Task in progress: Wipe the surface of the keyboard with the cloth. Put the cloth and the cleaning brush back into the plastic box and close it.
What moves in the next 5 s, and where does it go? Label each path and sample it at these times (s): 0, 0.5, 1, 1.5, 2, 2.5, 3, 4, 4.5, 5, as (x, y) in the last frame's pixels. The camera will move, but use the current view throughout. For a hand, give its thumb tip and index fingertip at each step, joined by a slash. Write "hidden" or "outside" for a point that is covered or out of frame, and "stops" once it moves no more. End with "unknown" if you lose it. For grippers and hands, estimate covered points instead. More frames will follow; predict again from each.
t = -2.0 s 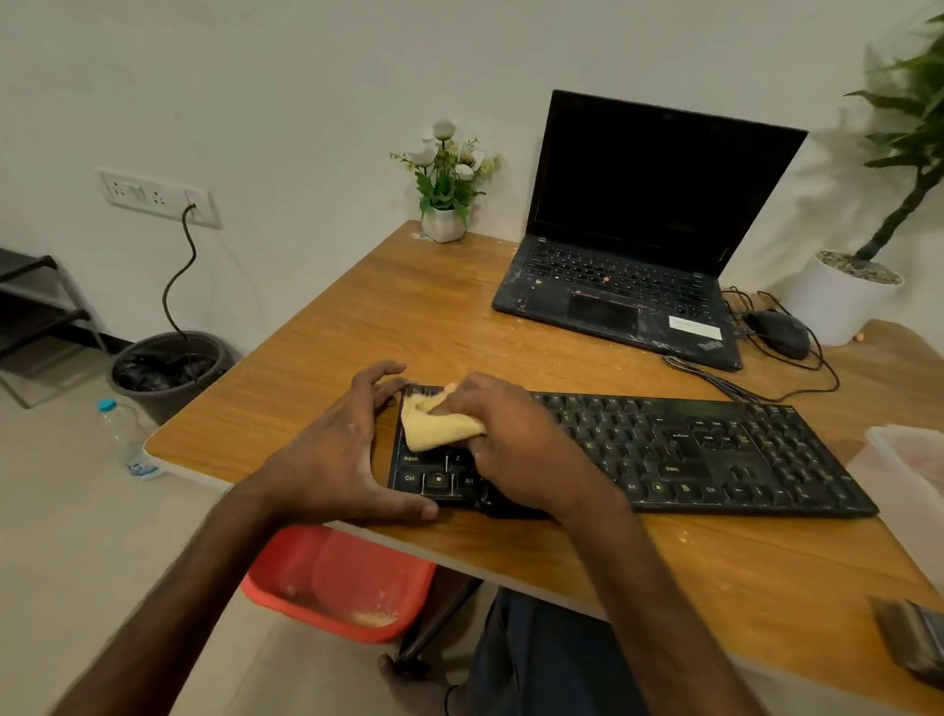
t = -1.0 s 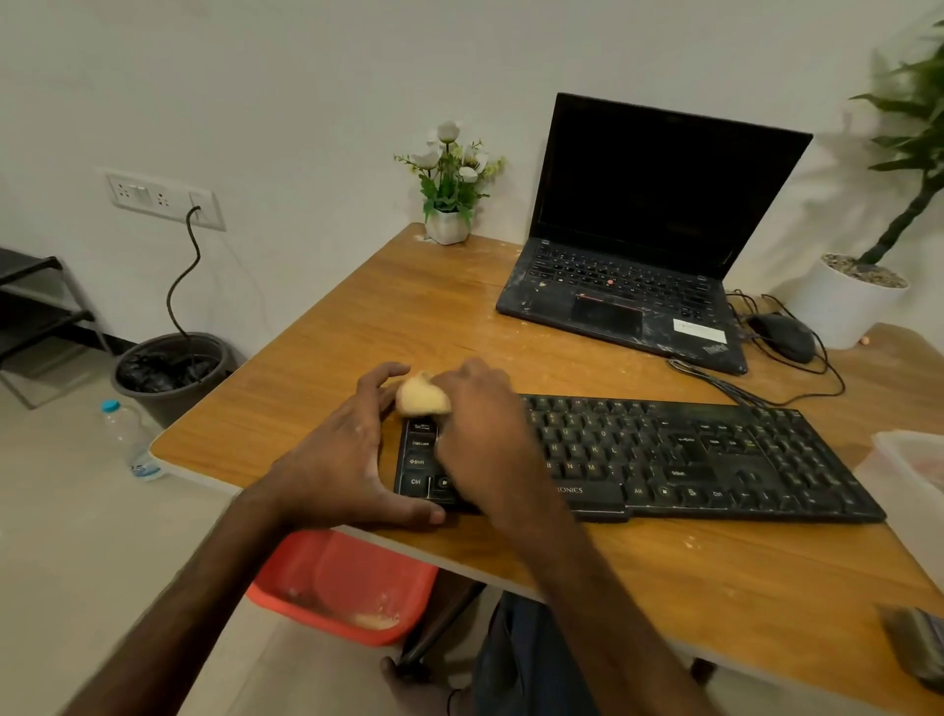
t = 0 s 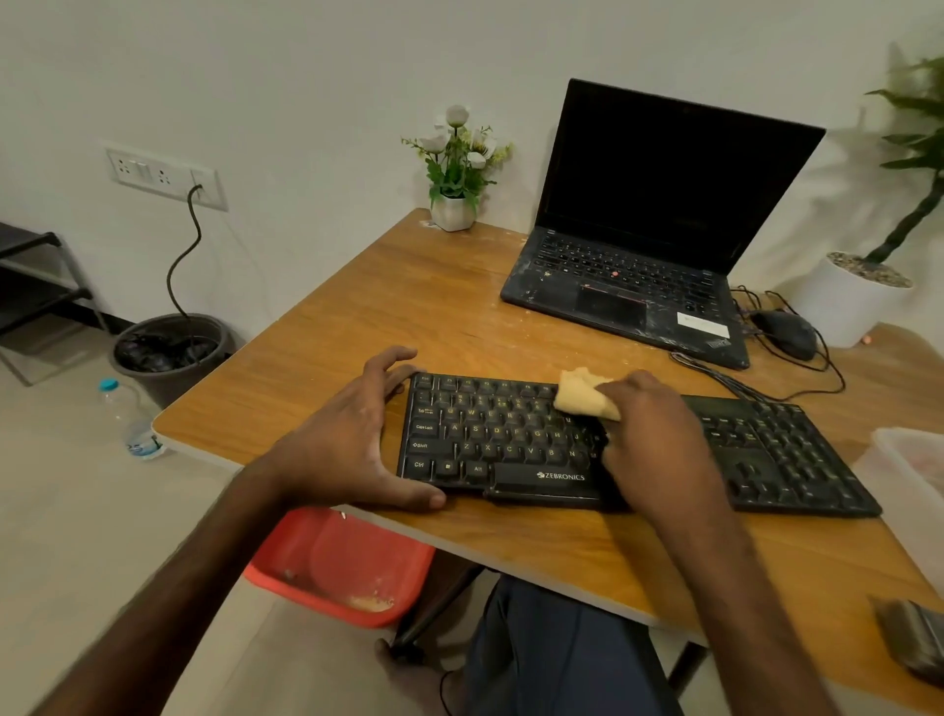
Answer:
yellow cloth: (586, 394) (614, 375) (405, 391) (584, 386) (482, 424) (609, 378) (471, 379) outside outside outside
black keyboard: (631, 446) (635, 447) (636, 445) (633, 446) (638, 446) (634, 447) (632, 443) (695, 449) stops
left hand: (443, 505)/(420, 343) (443, 506)/(423, 347) (435, 495)/(423, 347) (444, 503)/(422, 350) (448, 505)/(428, 355) (442, 502)/(421, 351) (440, 494)/(413, 338) outside outside outside/(935, 472)
right hand: (605, 431)/(594, 377) (626, 402)/(632, 370) (416, 424)/(405, 371) (603, 429)/(588, 355) (468, 462)/(479, 392) (614, 405)/(624, 373) (485, 390)/(477, 347) outside outside outside

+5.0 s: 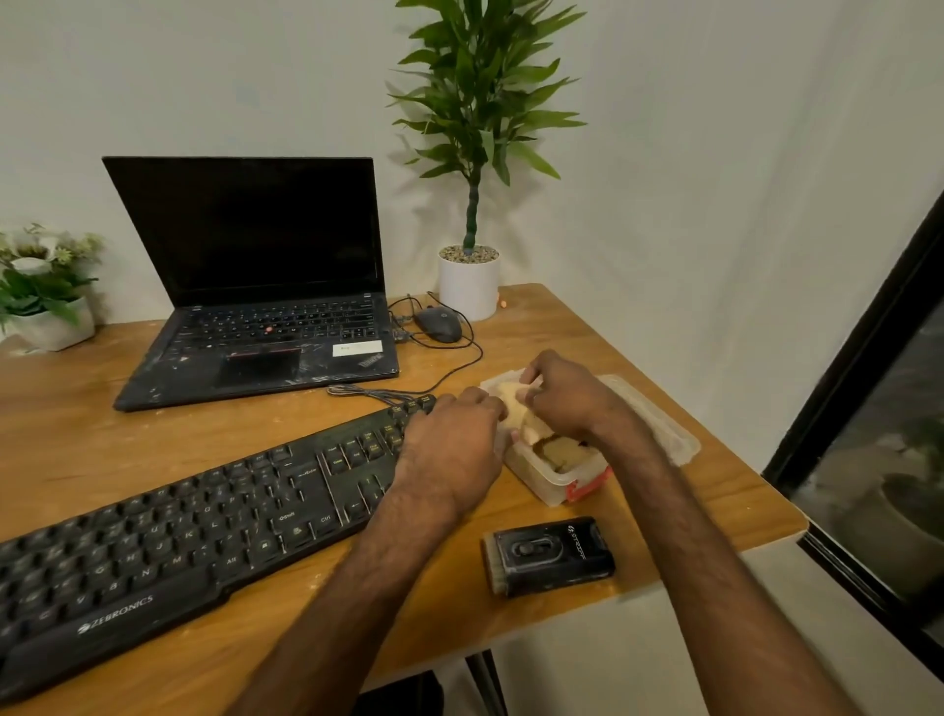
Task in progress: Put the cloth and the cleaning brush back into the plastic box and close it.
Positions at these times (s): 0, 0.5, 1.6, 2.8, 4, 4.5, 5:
yellow cloth: (519, 409) (519, 415) (547, 460) (547, 460) (547, 460) hidden hidden
black cleaning brush: (549, 557) (549, 557) (540, 558) (537, 431) (528, 423) stops
translucent plastic lid: (649, 421) (649, 421) (649, 421) (649, 421) (582, 410) (545, 421) (534, 417)
left hand: (517, 425)/(506, 406) (515, 421)/(504, 404) (523, 590)/(511, 518) (520, 475)/(517, 409) (542, 493)/(516, 410) (521, 484)/(511, 409) (485, 381)/(475, 352)
right hand: (521, 391)/(527, 381) (534, 440)/(503, 423) (534, 583)/(514, 541) (546, 420)/(540, 384) (597, 424)/(587, 389) (548, 477)/(536, 436) (530, 477)/(528, 431)

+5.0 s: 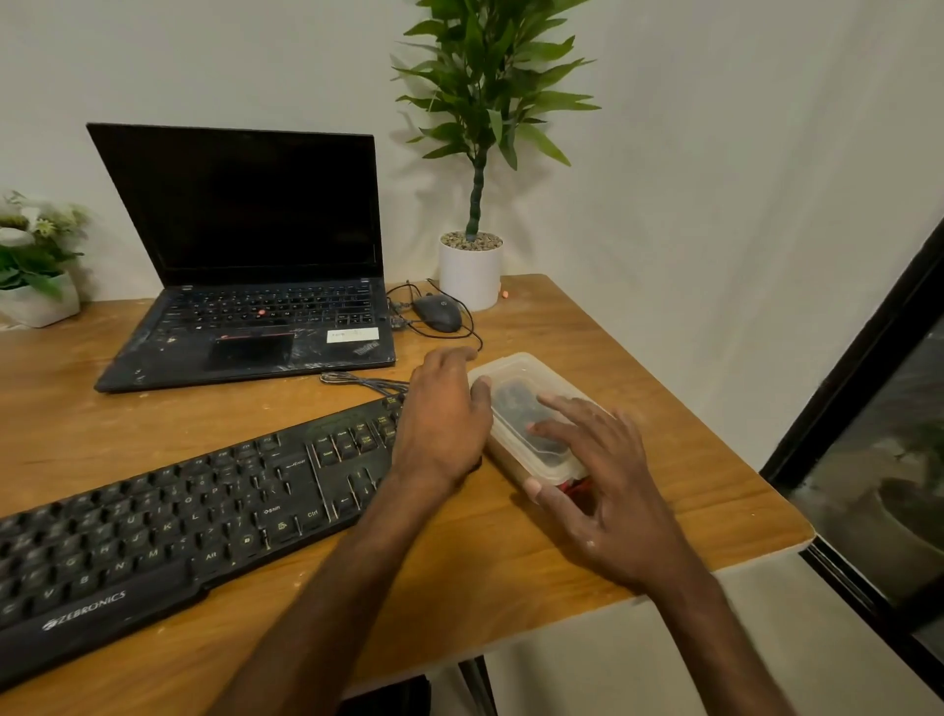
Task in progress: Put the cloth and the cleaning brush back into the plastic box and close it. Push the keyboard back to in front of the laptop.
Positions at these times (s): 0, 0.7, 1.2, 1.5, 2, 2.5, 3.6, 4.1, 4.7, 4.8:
black cleaning brush: (525, 415) (525, 415) (525, 415) (525, 415) (525, 415) (525, 415) (522, 317) stops
clear plastic box with red latches: (528, 440) (528, 440) (528, 440) (528, 440) (528, 440) (538, 450) (524, 334) stops
translucent plastic lid: (535, 413) (536, 417) (547, 432) (543, 434) (532, 434) (540, 431) (527, 318) stops
black keyboard: (192, 520) (192, 520) (192, 520) (192, 520) (192, 520) (192, 520) (192, 520) (194, 528) (245, 494) (258, 464)
left hand: (486, 374)/(475, 343) (480, 364)/(480, 371) (499, 372)/(480, 368) (499, 374)/(483, 372) (515, 364)/(515, 376) (512, 350)/(511, 325) (512, 354)/(514, 311) (382, 433)/(355, 357) (25, 692)/outside (39, 631)/outside
right hand: (529, 476)/(528, 428) (600, 415)/(582, 392) (596, 415)/(570, 396) (595, 417)/(575, 402) (597, 421)/(582, 421) (555, 469)/(555, 422) (538, 339)/(574, 308) (445, 406)/(463, 382) (377, 506)/(430, 387) (383, 489)/(435, 377)

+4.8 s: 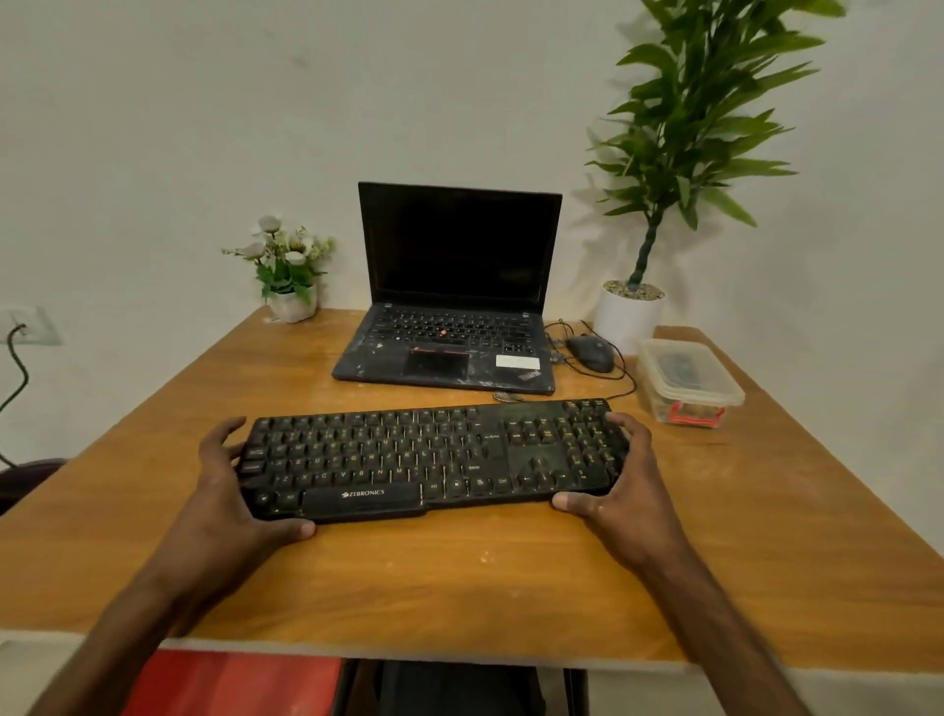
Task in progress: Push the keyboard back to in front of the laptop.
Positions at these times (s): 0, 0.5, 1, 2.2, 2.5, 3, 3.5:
black keyboard: (431, 458) (460, 383) (459, 371) (449, 366) (450, 361) (455, 363) (453, 372)
left hand: (312, 540)/(256, 413) (369, 418)/(324, 332) (372, 389)/(324, 318) (411, 393)/(377, 335) (448, 410)/(414, 346) (463, 403)/(447, 348) (451, 405)/(434, 352)
right hand: (551, 500)/(607, 411) (542, 417)/(595, 365) (519, 413)/(583, 353) (512, 392)/(570, 343) (495, 392)/(545, 342) (473, 397)/(510, 345) (462, 408)/(488, 358)

